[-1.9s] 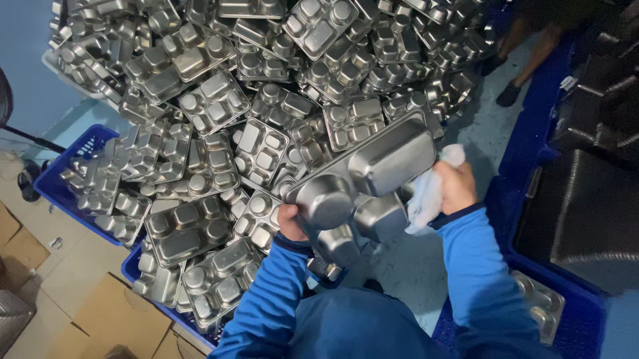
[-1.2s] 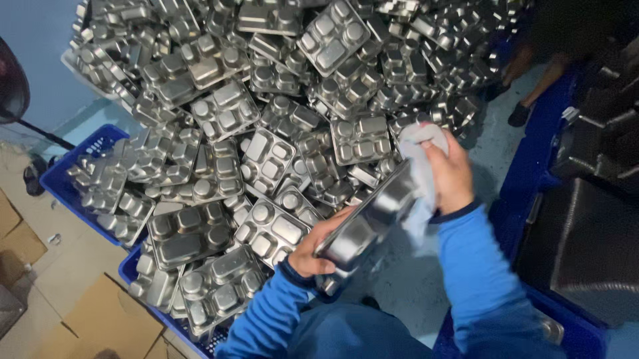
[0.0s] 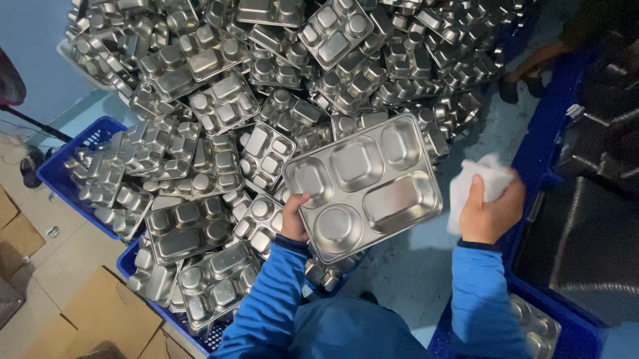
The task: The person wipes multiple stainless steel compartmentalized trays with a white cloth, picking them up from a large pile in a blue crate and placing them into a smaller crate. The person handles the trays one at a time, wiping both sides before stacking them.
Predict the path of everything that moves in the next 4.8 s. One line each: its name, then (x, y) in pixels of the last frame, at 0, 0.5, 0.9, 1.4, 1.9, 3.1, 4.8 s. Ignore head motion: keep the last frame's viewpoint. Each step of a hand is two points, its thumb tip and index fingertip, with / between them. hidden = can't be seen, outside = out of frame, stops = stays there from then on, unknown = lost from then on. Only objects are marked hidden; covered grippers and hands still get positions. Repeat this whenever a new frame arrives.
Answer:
stainless steel compartment tray: (361, 186) (359, 208) (357, 206) (353, 193) (368, 210) (337, 157) (310, 189)
white cloth: (473, 187) (406, 195) (389, 182) (363, 192) (359, 210) (358, 209) (315, 178)
left hand: (307, 195)/(317, 189) (312, 217)/(319, 183) (331, 219)/(333, 174) (310, 217)/(316, 173) (338, 202)/(339, 178) (275, 185)/(291, 168) (242, 222)/(254, 191)
right hand: (467, 179)/(492, 171) (393, 182)/(395, 169) (355, 225)/(365, 182) (343, 220)/(352, 184) (334, 244)/(337, 205) (333, 251)/(332, 203) (289, 214)/(286, 179)

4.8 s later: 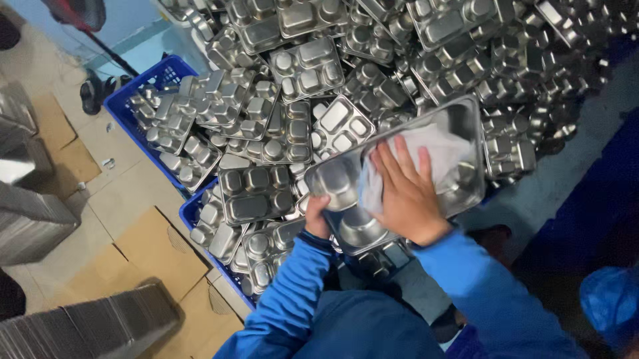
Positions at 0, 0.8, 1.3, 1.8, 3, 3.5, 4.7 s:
stainless steel compartment tray: (395, 175) (378, 177) (390, 201) (446, 253) outside outside outside
white cloth: (414, 165) (435, 165) (494, 191) (442, 212) (384, 345) outside (388, 245)
left hand: (321, 193)/(332, 164) (311, 197)/(323, 166) (306, 212)/(321, 196) (365, 268)/(358, 222) outside outside (387, 248)/(377, 242)
right hand: (373, 196)/(383, 160) (399, 178)/(423, 142) (490, 175)/(505, 168) (444, 215)/(437, 200) (348, 325)/(348, 317) outside (411, 217)/(403, 207)

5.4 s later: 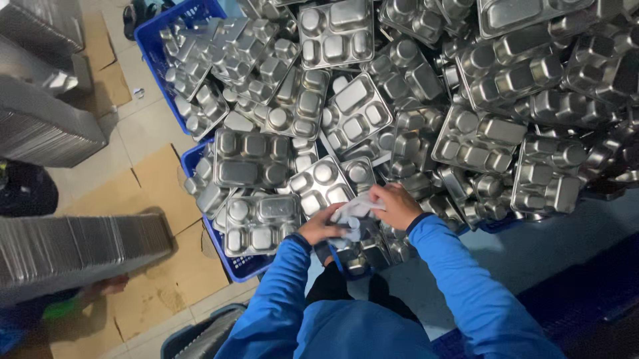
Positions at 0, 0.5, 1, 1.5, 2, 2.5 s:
white cloth: (353, 214) (354, 159) (352, 160) (450, 121) (511, 91) (527, 99)
stainless steel compartment tray: (511, 68) (511, 68) (511, 68) (511, 68) (511, 68) outside
left hand: (343, 230)/(348, 206) (331, 182)/(329, 178) (349, 153)/(354, 162) (433, 126)/(427, 111) (471, 35)/(464, 34) (459, 12)/(470, 13)
right hand: (374, 210)/(373, 197) (381, 147)/(372, 136) (376, 167)/(369, 163) (461, 128)/(453, 117) (530, 99)/(521, 92) (544, 104)/(536, 98)

